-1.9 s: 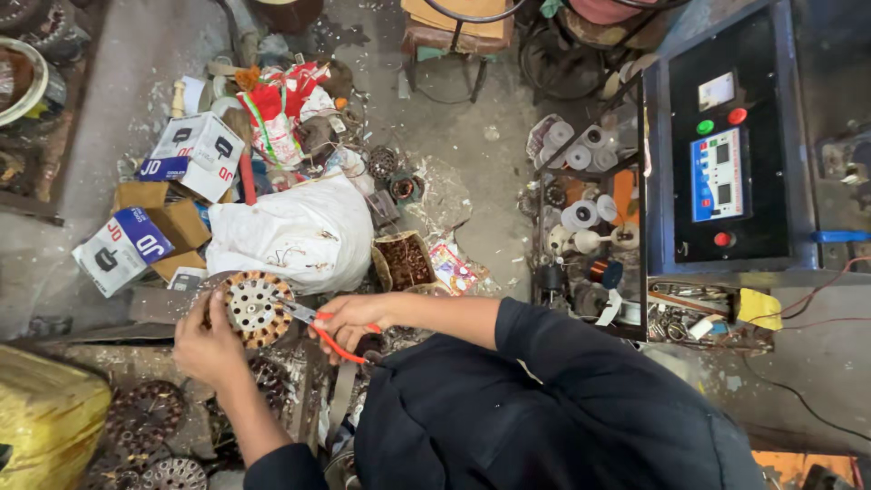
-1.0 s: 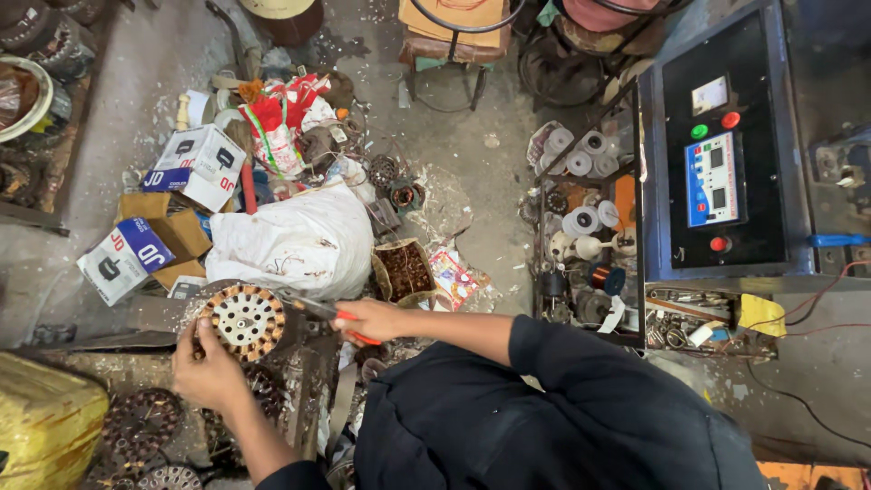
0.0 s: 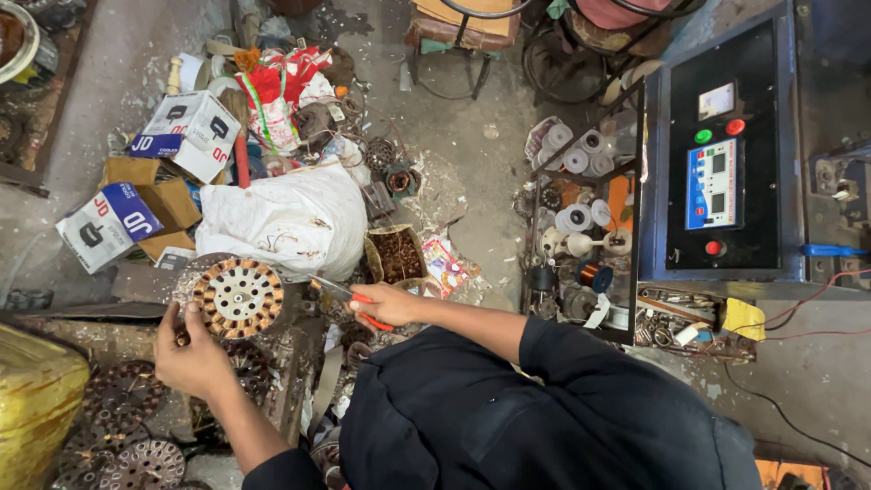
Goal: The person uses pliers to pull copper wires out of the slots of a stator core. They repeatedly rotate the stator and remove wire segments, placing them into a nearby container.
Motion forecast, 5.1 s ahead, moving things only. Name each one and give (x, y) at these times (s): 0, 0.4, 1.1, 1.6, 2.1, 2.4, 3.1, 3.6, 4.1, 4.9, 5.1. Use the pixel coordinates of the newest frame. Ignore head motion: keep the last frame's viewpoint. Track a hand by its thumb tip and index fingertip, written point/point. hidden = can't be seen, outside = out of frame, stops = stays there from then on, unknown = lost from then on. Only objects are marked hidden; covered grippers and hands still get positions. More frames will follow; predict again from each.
red-handled pliers: (352, 298) (351, 300) (286, 363) (308, 337) (300, 301) (297, 306) (296, 307) (308, 313) (296, 338) (308, 297) (314, 296)
stator core with copper windings: (238, 297) (221, 294) (221, 294) (221, 294) (220, 296) (231, 304) (218, 305) (197, 308) (197, 308) (232, 288) (236, 285)
bunch of copper wire pieces: (181, 336) (188, 361) (235, 353) (142, 374) (148, 309) (178, 299) (169, 315) (194, 338) (178, 360) (182, 291) (185, 295)
left hand: (190, 309)/(172, 307) (147, 348)/(161, 337) (194, 353)/(209, 333) (104, 364)/(140, 367) (159, 283)/(148, 291) (201, 274)/(179, 283) (176, 288)/(167, 298) (138, 344)/(151, 328) (139, 337)/(160, 344) (200, 267)/(185, 268) (198, 273)/(185, 277)
right hand: (350, 304)/(353, 312) (350, 308)/(354, 314) (293, 374)/(294, 365) (311, 345)/(316, 337) (310, 308)/(321, 296) (308, 314)/(315, 302) (295, 316)/(307, 313) (306, 321)/(309, 324) (306, 344)/(310, 333) (329, 306)/(334, 296) (319, 308)/(328, 308)

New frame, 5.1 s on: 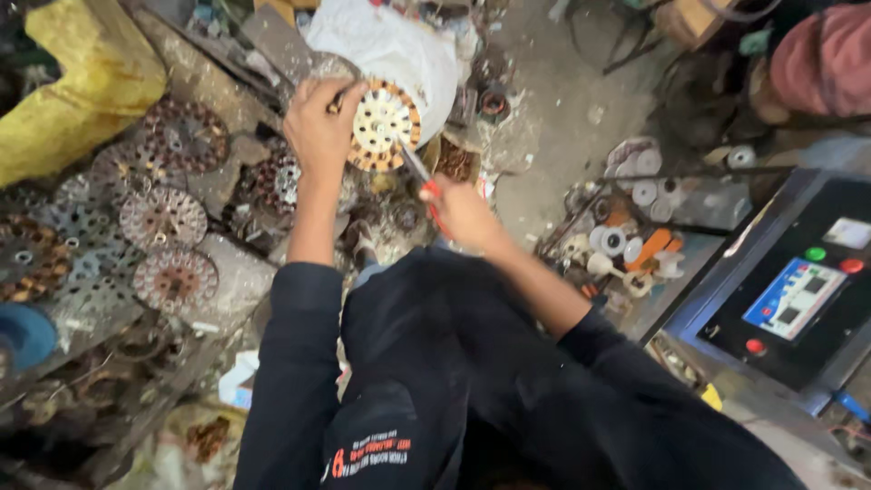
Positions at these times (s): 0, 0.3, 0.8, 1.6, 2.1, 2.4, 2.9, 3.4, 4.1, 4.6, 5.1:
red-handled pliers: (426, 182) (421, 178) (414, 180) (433, 188) (386, 210) (375, 215) (424, 184) (423, 179) (424, 179) (417, 177) (415, 177)
stator core with copper windings: (377, 125) (375, 124) (372, 132) (354, 117) (354, 117) (354, 117) (354, 117) (358, 130) (370, 121) (366, 125) (363, 127)
bunch of copper wire pieces: (333, 103) (326, 118) (326, 123) (300, 158) (361, 162) (335, 163) (265, 95) (324, 90) hidden hidden (344, 99)
left hand: (358, 91)/(343, 86) (345, 96)/(330, 92) (351, 109)/(338, 100) (266, 124)/(284, 123) (328, 142)/(353, 132) (350, 132)/(346, 137) (293, 66)/(287, 80) (353, 78)/(334, 76) (389, 76)/(371, 75) (378, 86)/(358, 83) (363, 89)/(341, 91)
right hand: (425, 197)/(429, 201) (425, 184)/(416, 192) (414, 195)/(420, 190) (429, 200)/(424, 204) (387, 225)/(383, 226) (377, 230)/(374, 217) (425, 197)/(431, 188) (430, 196)/(444, 191) (425, 186)/(415, 196) (419, 178)/(413, 191) (409, 180)/(408, 192)

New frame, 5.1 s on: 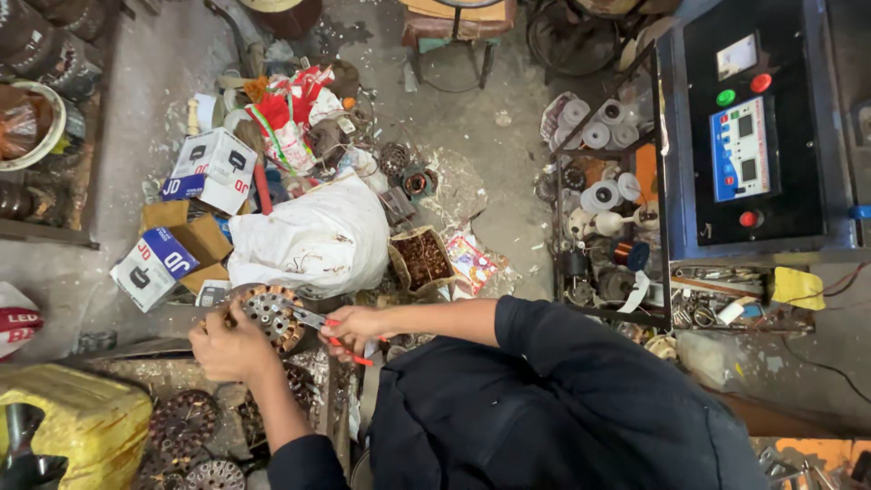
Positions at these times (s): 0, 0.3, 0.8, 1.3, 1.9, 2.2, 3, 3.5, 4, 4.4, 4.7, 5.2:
red-handled pliers: (327, 324) (320, 319) (318, 312) (370, 300) (395, 297) (386, 298) (386, 310) (339, 359) (310, 399) (324, 333) (317, 322) (328, 308)
stator core with copper windings: (267, 320) (264, 321) (255, 319) (242, 335) (253, 329) (262, 327) (256, 335) (240, 344) (240, 344) (240, 344) (248, 338) (265, 330)
bunch of copper wire pieces: (229, 320) (224, 325) (207, 345) (192, 371) (201, 364) (218, 364) (212, 380) (244, 415) (221, 411) (162, 414) (179, 363) (210, 349)
left hand: (238, 302)/(222, 318) (235, 307)/(214, 325) (228, 334)/(213, 330) (207, 354)/(191, 352) (220, 350)/(204, 344) (238, 348)/(219, 341) (228, 362)/(211, 353) (197, 413)/(197, 392) (214, 386)/(212, 391) (168, 384)/(172, 389) (188, 339)/(175, 348) (219, 330)/(200, 344)
right hand: (323, 331)/(331, 339) (325, 329)/(326, 318) (318, 325)/(326, 328) (364, 303)/(370, 309) (388, 299)/(392, 306) (379, 304)/(386, 312) (381, 317)/(388, 324) (343, 369)/(351, 363) (319, 409)/(319, 394) (331, 345)/(339, 331) (326, 328)/(334, 312) (337, 318)/(327, 311)

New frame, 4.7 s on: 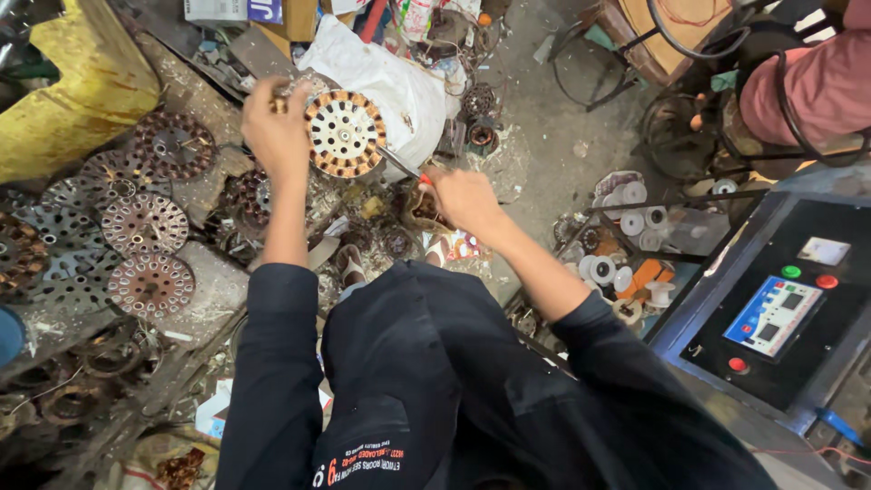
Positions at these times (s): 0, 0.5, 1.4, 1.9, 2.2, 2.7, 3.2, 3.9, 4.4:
red-handled pliers: (415, 174) (432, 171) (403, 175) (433, 201) (442, 200) (385, 220) (397, 211) (403, 184) (410, 187)
bunch of copper wire pieces: (279, 102) (316, 115) (320, 116) (294, 112) (306, 130) (363, 163) (255, 134) (299, 109) (314, 118)
left hand: (306, 89)/(285, 86) (337, 106)/(313, 102) (345, 107)/(325, 106) (320, 100)/(308, 98) (294, 101)/(296, 99) (351, 139)/(357, 135) (283, 102)/(291, 125) (336, 101)/(313, 88) (339, 105)/(326, 94)
right hand: (421, 186)/(434, 179) (433, 185)/(428, 173) (410, 187)/(415, 180) (428, 210)/(431, 216) (435, 211)/(435, 217) (385, 237)/(385, 229) (400, 222)/(403, 218) (411, 201)/(424, 197) (409, 184)/(403, 196)

